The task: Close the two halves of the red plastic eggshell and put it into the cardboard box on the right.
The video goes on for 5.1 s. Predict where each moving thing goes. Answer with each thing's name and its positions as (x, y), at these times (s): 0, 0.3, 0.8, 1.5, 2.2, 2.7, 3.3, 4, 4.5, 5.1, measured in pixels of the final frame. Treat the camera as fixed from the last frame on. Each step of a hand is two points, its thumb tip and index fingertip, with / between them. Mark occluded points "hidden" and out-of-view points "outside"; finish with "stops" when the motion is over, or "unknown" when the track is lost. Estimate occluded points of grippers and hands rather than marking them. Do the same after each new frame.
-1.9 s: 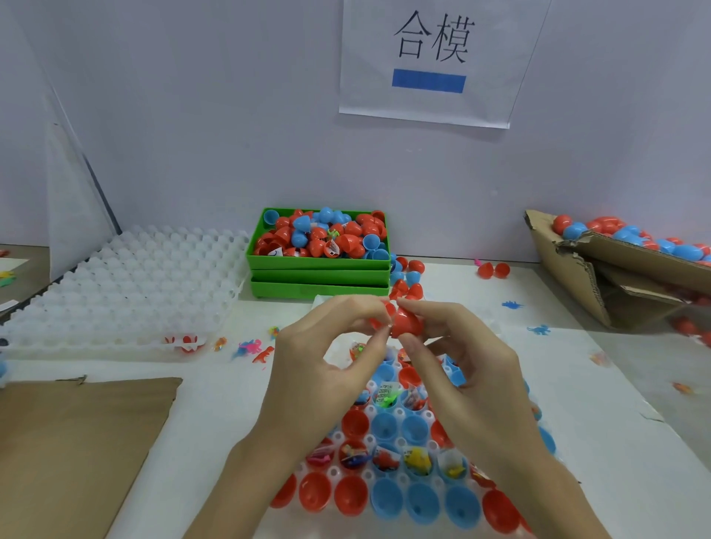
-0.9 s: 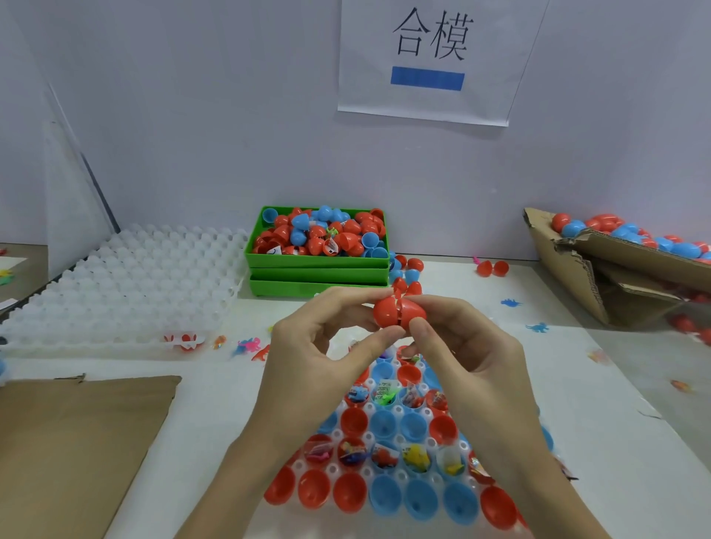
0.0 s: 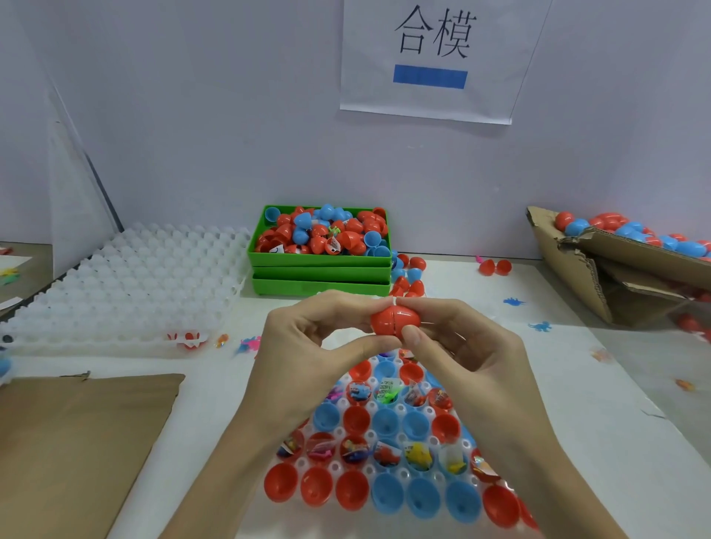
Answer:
red plastic eggshell: (396, 321) (393, 325) (403, 317) (402, 320) (404, 323) (406, 319) (396, 314) (406, 320) (414, 320) (410, 325)
left hand: (394, 344)/(388, 299) (392, 343)/(383, 302) (391, 326)/(392, 285) (389, 328)/(393, 292) (393, 327)/(399, 298) (392, 327)/(398, 289) (393, 327)/(390, 285) (397, 331)/(396, 285) (406, 331)/(398, 279) (399, 335)/(396, 296)
right hand: (406, 334)/(402, 303) (405, 338)/(399, 305) (412, 329)/(412, 301) (412, 334)/(418, 297) (417, 331)/(418, 296) (417, 333)/(423, 294) (416, 318)/(402, 297) (421, 325)/(415, 311) (432, 319)/(421, 310) (427, 322)/(416, 325)

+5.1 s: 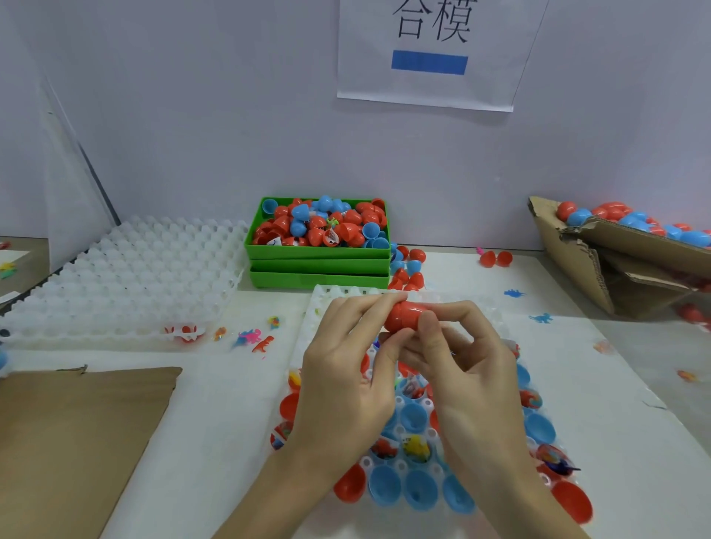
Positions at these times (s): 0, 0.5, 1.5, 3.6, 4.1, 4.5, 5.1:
red plastic eggshell: (407, 317) (399, 302) (402, 304) (400, 313) (402, 314) (393, 318) (385, 321)
left hand: (396, 326)/(394, 287) (392, 307)/(394, 265) (388, 312)/(394, 279) (386, 312)/(399, 285) (390, 317)/(395, 290) (386, 318)/(394, 286) (381, 317)/(381, 303)
right hand: (424, 313)/(413, 317) (403, 323)/(412, 295) (420, 313)/(415, 282) (419, 313)/(390, 319) (431, 305)/(390, 313) (425, 307)/(382, 316) (417, 309)/(383, 317)

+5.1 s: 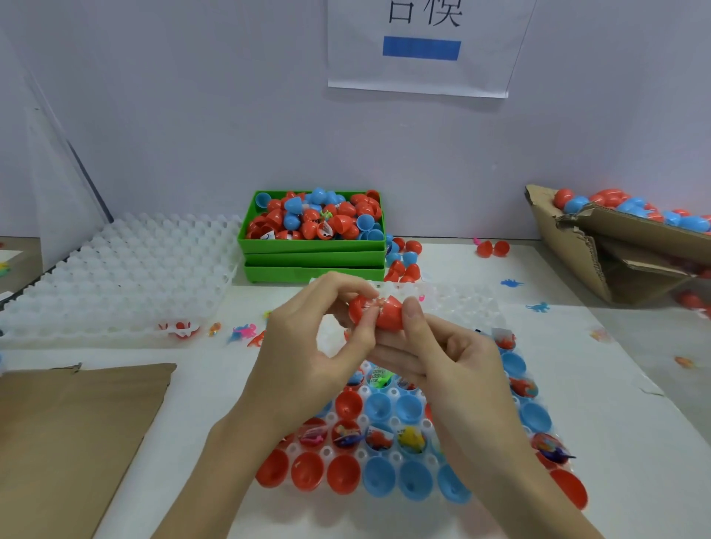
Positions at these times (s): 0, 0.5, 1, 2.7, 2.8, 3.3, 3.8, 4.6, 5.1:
red plastic eggshell: (377, 312) (390, 311) (384, 314) hidden hidden hidden (397, 321) (405, 310) (387, 312)
left hand: (372, 309)/(373, 294) (379, 315)/(391, 272) (380, 323)/(377, 280) unknown

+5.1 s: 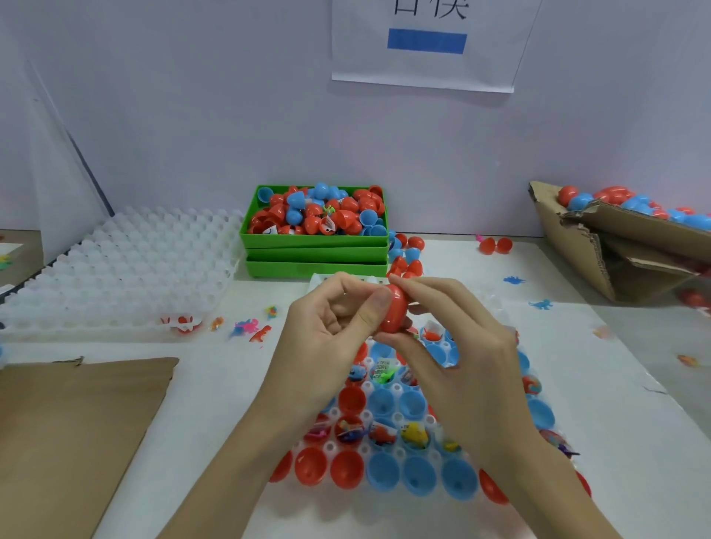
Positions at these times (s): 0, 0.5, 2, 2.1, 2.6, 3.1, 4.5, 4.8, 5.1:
red plastic eggshell: (354, 338) (354, 338) (354, 338) (354, 338) (395, 305) (387, 305) (386, 294) (383, 303) (386, 296)
left hand: (385, 294)/(394, 295) (388, 296)/(390, 298) (378, 339)/(368, 348) (378, 338)/(369, 347) (388, 325)/(387, 321) (392, 313)/(390, 280) (381, 307)/(378, 281) (375, 313)/(382, 293) (375, 302)/(381, 278)
right hand: (383, 331)/(400, 276) (379, 332)/(391, 277) (406, 323)/(375, 322) (410, 325)/(380, 323) (408, 312)/(401, 280) (391, 326)/(390, 289) (401, 305)/(400, 275) (387, 316)/(392, 285) (389, 312)/(395, 279)

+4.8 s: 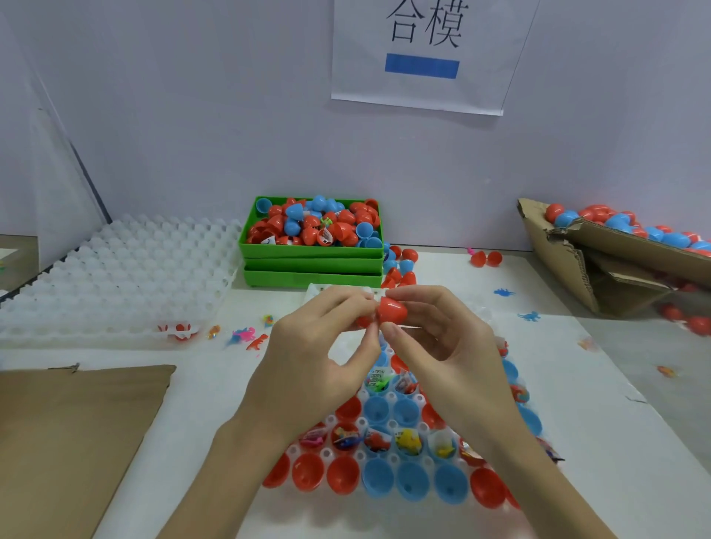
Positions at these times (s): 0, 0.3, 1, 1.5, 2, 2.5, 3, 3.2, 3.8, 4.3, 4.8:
red plastic eggshell: (381, 313) (385, 307) (383, 306) (389, 303) (380, 313) (390, 307) (387, 307) (393, 315) (389, 318) (389, 328) (400, 320)
left hand: (372, 323)/(379, 304) (372, 312)/(378, 290) (376, 312)/(381, 286) (382, 318)/(384, 275) (377, 321)/(378, 304) (388, 323)/(379, 287) (388, 324)/(376, 285) (387, 330)/(381, 290) (397, 326)/(402, 280) (410, 334)/(411, 307) (373, 294)/(390, 273)
right hand: (383, 326)/(388, 297) (386, 322)/(391, 290) (389, 323)/(393, 289) (398, 319)/(398, 284) (388, 326)/(385, 296) (398, 320)/(395, 285) (396, 324)/(396, 280) (376, 332)/(386, 296) (392, 329)/(371, 292) (399, 338)/(360, 322) (377, 338)/(401, 288)

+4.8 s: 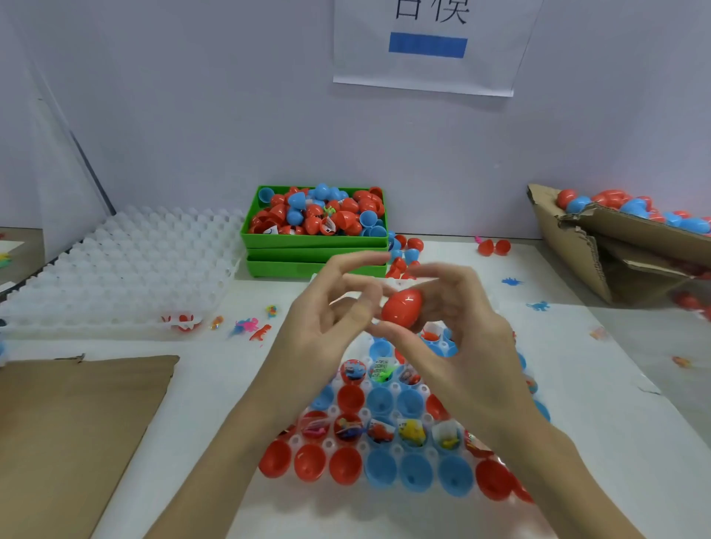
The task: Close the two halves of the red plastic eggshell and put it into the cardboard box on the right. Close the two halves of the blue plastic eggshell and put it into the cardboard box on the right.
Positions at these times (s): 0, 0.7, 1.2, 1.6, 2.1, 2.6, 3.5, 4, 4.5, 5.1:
red plastic eggshell: (402, 309) (402, 304) (383, 305) (379, 313) (408, 304) (398, 313) (597, 182) stops
blue plastic eggshell: (381, 348) (381, 348) (381, 348) (381, 348) (381, 348) (381, 348) (381, 348) (381, 348) (384, 323) (391, 297)
left hand: (374, 282)/(392, 261) (382, 296)/(391, 300) (400, 302)/(384, 244) (390, 301)/(408, 295) (383, 289)/(397, 282) (387, 304)/(388, 310) (337, 274)/(368, 311) (346, 293)/(369, 312) (369, 307)/(382, 300) (386, 314)/(388, 303)
right hand: (379, 328)/(404, 276) (395, 317)/(400, 272) (399, 308)/(360, 284) (397, 312)/(352, 319) (390, 315)/(411, 278) (386, 327)/(388, 295) (480, 264)/(464, 267) (405, 348)/(373, 340) (403, 341)/(387, 339) (400, 306)/(391, 287)

